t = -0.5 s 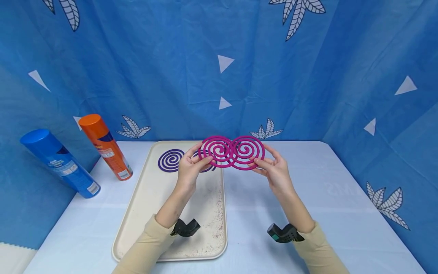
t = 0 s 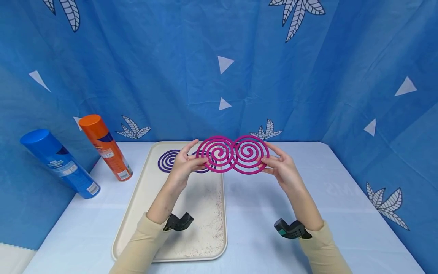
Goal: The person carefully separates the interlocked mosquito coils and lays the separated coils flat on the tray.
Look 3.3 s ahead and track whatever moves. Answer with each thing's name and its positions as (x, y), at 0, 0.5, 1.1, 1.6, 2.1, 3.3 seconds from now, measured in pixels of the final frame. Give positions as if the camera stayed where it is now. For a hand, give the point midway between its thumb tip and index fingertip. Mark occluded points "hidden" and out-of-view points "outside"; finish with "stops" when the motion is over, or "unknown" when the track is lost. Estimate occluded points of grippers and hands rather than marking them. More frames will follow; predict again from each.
pink spiral mosquito coil: (217, 154) (217, 150) (212, 150) (204, 145) (181, 170) (168, 196)
pink spiral mosquito coil: (250, 155) (248, 153) (250, 155) (250, 155) (242, 160) (206, 191)
left hand: (201, 149) (202, 148) (197, 146) (189, 144) (167, 165) (144, 185)
right hand: (264, 149) (264, 149) (266, 149) (266, 150) (257, 155) (216, 185)

